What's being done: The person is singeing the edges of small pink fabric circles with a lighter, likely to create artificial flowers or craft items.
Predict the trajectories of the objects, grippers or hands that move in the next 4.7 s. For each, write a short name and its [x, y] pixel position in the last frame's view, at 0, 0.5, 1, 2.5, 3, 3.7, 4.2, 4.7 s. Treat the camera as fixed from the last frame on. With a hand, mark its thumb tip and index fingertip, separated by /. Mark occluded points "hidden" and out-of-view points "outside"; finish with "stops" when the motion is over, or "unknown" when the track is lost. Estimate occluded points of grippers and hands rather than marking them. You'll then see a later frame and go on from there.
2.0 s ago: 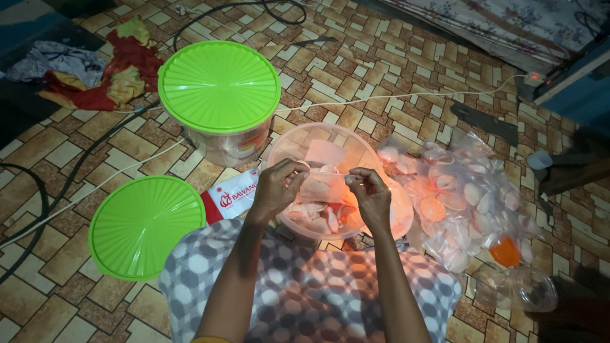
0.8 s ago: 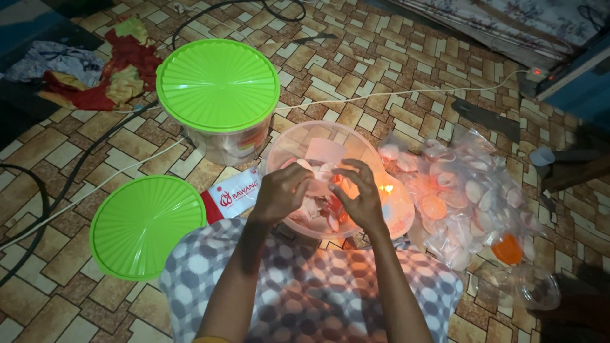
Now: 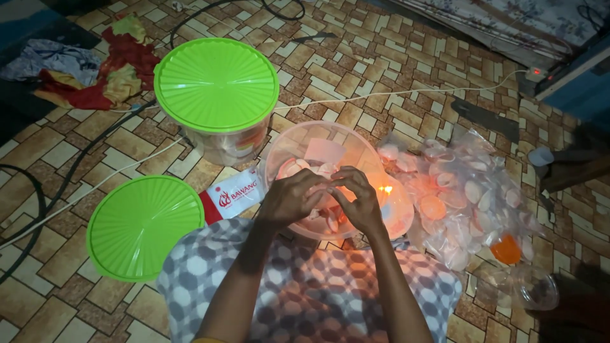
small clear plastic bag of crackers: [322, 194] [322, 191] [322, 184] stops
left hand: [323, 192]/[322, 184] [311, 180]/[312, 180] [305, 171]/[307, 171] [306, 172]/[308, 171] [304, 170]/[306, 169] [306, 172]/[310, 172] stops
right hand: [330, 189]/[330, 186] [334, 185]/[333, 183] [346, 178]/[345, 178] [344, 180]/[347, 178] [352, 175]/[354, 172] [341, 182]/[342, 179] [345, 179]/[347, 177] [347, 178]/[349, 177]

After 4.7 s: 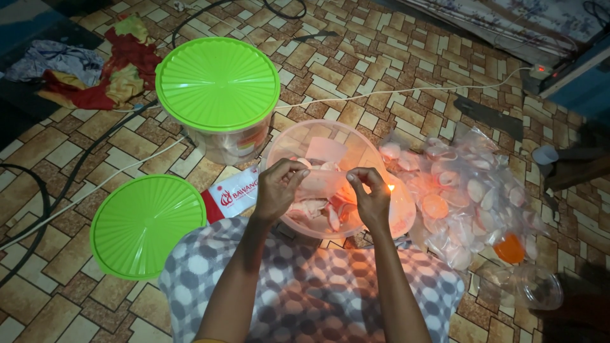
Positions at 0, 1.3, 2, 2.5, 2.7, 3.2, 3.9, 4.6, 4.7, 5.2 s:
small clear plastic bag of crackers: [323, 183] [322, 183] [322, 183] [322, 183] [322, 183] [322, 182] [322, 183] [322, 183] [323, 184] [390, 189]
right hand: [348, 176]/[350, 175] [347, 177]/[350, 176] [346, 178]/[349, 174] [344, 179]/[346, 175] [346, 179]/[347, 176] [345, 179]/[347, 177] [346, 178]/[347, 178] [348, 177]/[348, 175] [350, 176]/[349, 175] [433, 182]/[430, 183]

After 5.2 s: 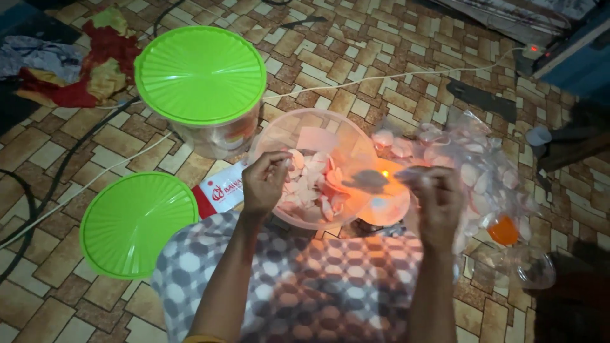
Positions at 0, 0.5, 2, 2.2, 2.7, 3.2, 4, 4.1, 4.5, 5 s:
small clear plastic bag of crackers: [379, 181] [423, 201] [415, 192] [414, 193] [408, 198] [400, 197] [394, 202] stops
left hand: [286, 161]/[290, 157] [402, 204]/[390, 181] [396, 180]/[391, 178] [395, 182]/[390, 179] [387, 191]/[383, 189] [380, 195]/[377, 188] [374, 203]/[372, 192] [364, 196]/[370, 192] [363, 198]/[368, 193] [353, 201]/[365, 194]
right hand: [422, 174]/[420, 175] [462, 191]/[460, 191] [439, 179]/[438, 181] [437, 179]/[436, 181] [431, 180]/[430, 184] [425, 180]/[425, 182] [421, 181]/[421, 184] stops

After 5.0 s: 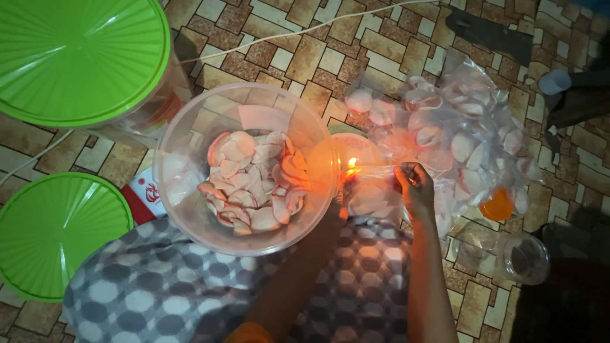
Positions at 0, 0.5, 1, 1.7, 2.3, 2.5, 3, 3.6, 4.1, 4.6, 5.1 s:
small clear plastic bag of crackers: [371, 190] [370, 188] [363, 194] [361, 193] [362, 194] [360, 193] [357, 194] [345, 250] [262, 213] [258, 220] [259, 226]
left hand: [332, 182]/[346, 174] [329, 176]/[344, 166] [327, 183]/[338, 175] [321, 191]/[328, 184] [318, 195]/[324, 189] [315, 196]/[322, 192] [314, 207]/[325, 199] [310, 266]/[312, 261] [233, 195]/[240, 193] [250, 209]/[255, 206] [255, 218]/[255, 211]
right hand: [398, 166]/[400, 170] [396, 164]/[398, 166] [387, 167]/[387, 167] [381, 163]/[381, 161] [374, 166]/[379, 160] [371, 166]/[379, 159] [373, 175]/[381, 162] [392, 222]/[405, 200] [289, 198]/[298, 175] [268, 211]/[268, 204] [268, 212]/[265, 209]

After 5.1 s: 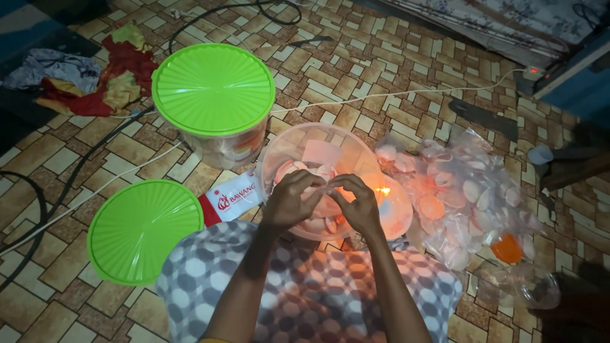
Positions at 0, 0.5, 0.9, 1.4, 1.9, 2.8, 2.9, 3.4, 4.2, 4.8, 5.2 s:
small clear plastic bag of crackers: [323, 200] [325, 199] [327, 196] [325, 191] [318, 180] [324, 185] [324, 185] [323, 191] [318, 177] [319, 173] [324, 184]
left hand: [322, 192]/[323, 185] [323, 189]/[325, 184] [326, 186]/[327, 183] [315, 174]/[316, 175] [297, 161]/[298, 162] [314, 173]/[312, 171] [314, 174]/[312, 172] [320, 183]/[319, 182] [303, 164]/[304, 164] [300, 163]/[299, 162] [311, 171]/[310, 170]
right hand: [328, 192]/[327, 189] [329, 192]/[329, 187] [331, 190]/[331, 184] [332, 185]/[332, 182] [334, 183]/[336, 181] [340, 176]/[341, 189] [337, 178]/[338, 184] [330, 189]/[330, 181] [334, 186]/[334, 182] [338, 180]/[337, 178] [341, 174]/[338, 180]

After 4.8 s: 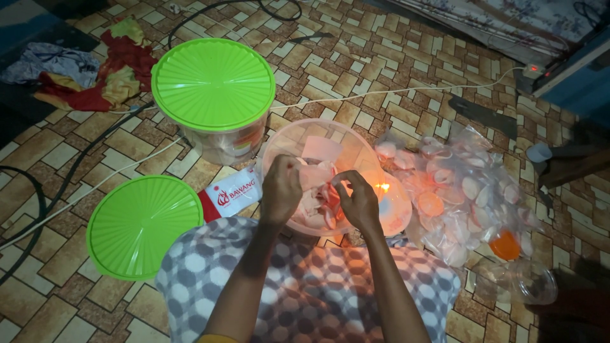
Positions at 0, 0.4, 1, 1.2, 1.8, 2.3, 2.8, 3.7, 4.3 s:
small clear plastic bag of crackers: [315, 175] [320, 187] [319, 189] [320, 193] [318, 193] [313, 180] [319, 176] [320, 193] [311, 178]
left hand: [297, 165]/[296, 164] [308, 174]/[307, 173] [313, 183]/[314, 180] [318, 185]/[318, 183] [313, 184]/[315, 181] [301, 166]/[301, 167] [303, 169]/[302, 169] [315, 185]/[317, 182] [293, 162]/[295, 162]

